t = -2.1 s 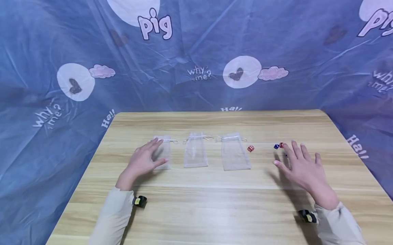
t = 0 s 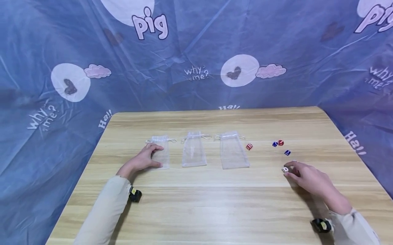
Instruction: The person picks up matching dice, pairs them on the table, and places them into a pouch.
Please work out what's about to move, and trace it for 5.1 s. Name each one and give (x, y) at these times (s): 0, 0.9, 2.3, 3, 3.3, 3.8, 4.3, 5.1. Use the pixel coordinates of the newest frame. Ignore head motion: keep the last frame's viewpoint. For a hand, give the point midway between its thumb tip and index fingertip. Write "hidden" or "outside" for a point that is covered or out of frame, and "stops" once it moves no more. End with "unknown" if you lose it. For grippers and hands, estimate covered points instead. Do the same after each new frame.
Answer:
white die: (286, 169) (274, 169) (218, 186) stops
right hand: (290, 172) (278, 172) (221, 189) (233, 179) (258, 167) (293, 161) (298, 163) (299, 164)

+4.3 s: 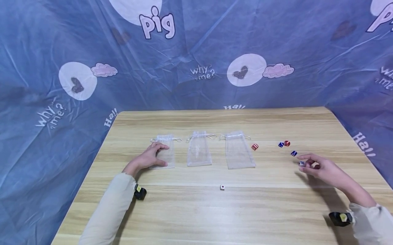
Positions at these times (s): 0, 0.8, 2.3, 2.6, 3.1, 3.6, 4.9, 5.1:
white die: (302, 163) (301, 163) (261, 172) (248, 179) (233, 186) (232, 188) (231, 188) hidden
left hand: (171, 157) (170, 158) (171, 157) (171, 157) (171, 157) (171, 157) (153, 146) (153, 147)
right hand: (305, 164) (306, 165) (267, 175) (252, 183) (238, 191) (235, 192) (197, 144) (186, 146)

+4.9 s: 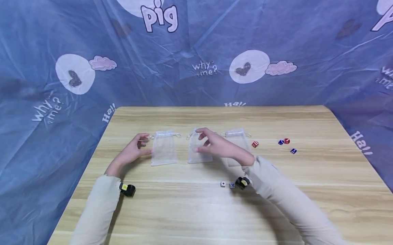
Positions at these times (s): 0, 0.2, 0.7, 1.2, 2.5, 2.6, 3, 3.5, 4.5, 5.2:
sheer white drawstring pouch: (164, 148) (164, 148) (164, 148) (165, 151) (165, 153) (166, 153) (166, 156) stops
left hand: (153, 143) (153, 144) (155, 146) (155, 145) (155, 152) (157, 153) (159, 155) (163, 157) (168, 155) (168, 155)
right hand: (199, 141) (187, 143) (175, 146) (176, 145) (175, 145) (175, 147) (180, 150) stops

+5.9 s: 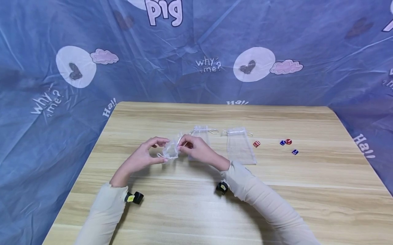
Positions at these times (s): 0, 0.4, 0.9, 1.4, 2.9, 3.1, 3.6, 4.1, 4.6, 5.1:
white die: hidden hidden hidden (232, 184) (230, 176) (223, 165) (192, 146) (171, 141) hidden hidden
right hand: (181, 150) (180, 149) (181, 147) (203, 149) (233, 180) (227, 169) (195, 148) (174, 142) (189, 142) (217, 172)

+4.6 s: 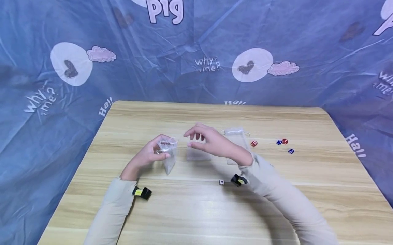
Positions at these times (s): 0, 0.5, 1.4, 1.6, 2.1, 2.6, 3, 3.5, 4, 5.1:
white die: (222, 182) (222, 182) (222, 182) (219, 174) (181, 143) hidden hidden hidden hidden hidden
left hand: (174, 150) (175, 150) (174, 150) (173, 150) (174, 150) (173, 149) (173, 150) (168, 144) (158, 142) (164, 148)
right hand: (189, 142) (217, 171) (225, 185) (222, 177) (184, 145) (176, 139) (179, 141) (178, 146) (185, 142) (186, 153)

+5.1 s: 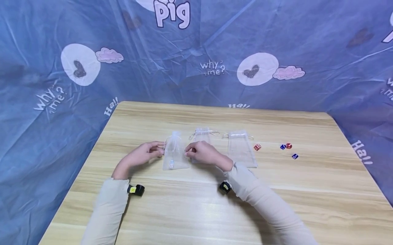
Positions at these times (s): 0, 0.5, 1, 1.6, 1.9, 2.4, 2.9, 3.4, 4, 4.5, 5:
sheer white drawstring pouch: (176, 152) (173, 149) (169, 147) (173, 145) stops
left hand: (166, 149) (166, 152) (162, 149) (159, 142) (168, 137) (197, 140) (209, 150) (209, 155) stops
right hand: (188, 155) (183, 157) (180, 153) (187, 144) (203, 140) (231, 141) (257, 140) (275, 145) (302, 155) (299, 156) (293, 159)

